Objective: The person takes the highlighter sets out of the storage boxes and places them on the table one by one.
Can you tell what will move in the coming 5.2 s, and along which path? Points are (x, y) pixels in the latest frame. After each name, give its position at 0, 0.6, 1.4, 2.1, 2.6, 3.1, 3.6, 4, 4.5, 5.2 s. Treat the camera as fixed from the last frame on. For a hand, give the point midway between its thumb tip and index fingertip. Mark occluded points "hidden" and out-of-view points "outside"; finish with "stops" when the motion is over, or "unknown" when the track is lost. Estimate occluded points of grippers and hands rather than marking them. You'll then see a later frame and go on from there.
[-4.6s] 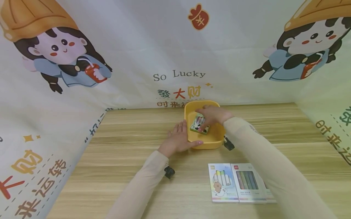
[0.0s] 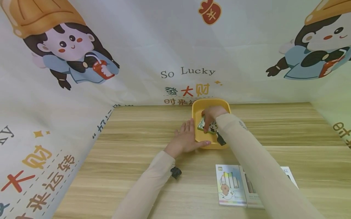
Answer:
green panda highlighter box: (208, 123) (209, 123) (208, 123) (209, 120) (208, 118) (209, 118) (211, 119) (214, 120) (217, 121) (220, 124)
right hand: (197, 122) (197, 122) (197, 122) (197, 118) (198, 116) (199, 116) (200, 116) (203, 116) (204, 117) (206, 121)

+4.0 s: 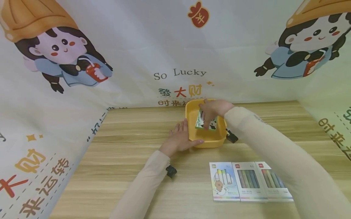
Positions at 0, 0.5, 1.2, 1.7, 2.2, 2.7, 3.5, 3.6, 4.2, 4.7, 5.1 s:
green panda highlighter box: (207, 119) (209, 120) (212, 123) (214, 127) (219, 130) (225, 135) (238, 146) (240, 147) (246, 152) (256, 159) (258, 160)
right hand: (196, 116) (197, 117) (199, 120) (200, 125) (205, 129) (210, 133) (222, 141) (224, 143) (229, 146) (239, 153) (241, 155)

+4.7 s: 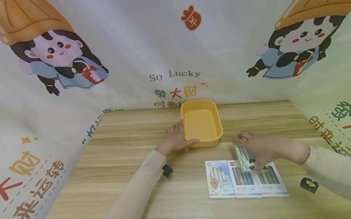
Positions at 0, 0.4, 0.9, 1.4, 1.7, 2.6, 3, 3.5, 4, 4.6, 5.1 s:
green panda highlighter box: (250, 157) (251, 158) (261, 162) (265, 165) (271, 165) (284, 168) (287, 170) (291, 172) (291, 173) (293, 176) (293, 177)
right hand: (233, 151) (235, 153) (244, 157) (248, 159) (253, 159) (266, 161) (270, 162) (273, 164) (273, 167) (275, 168) (275, 170)

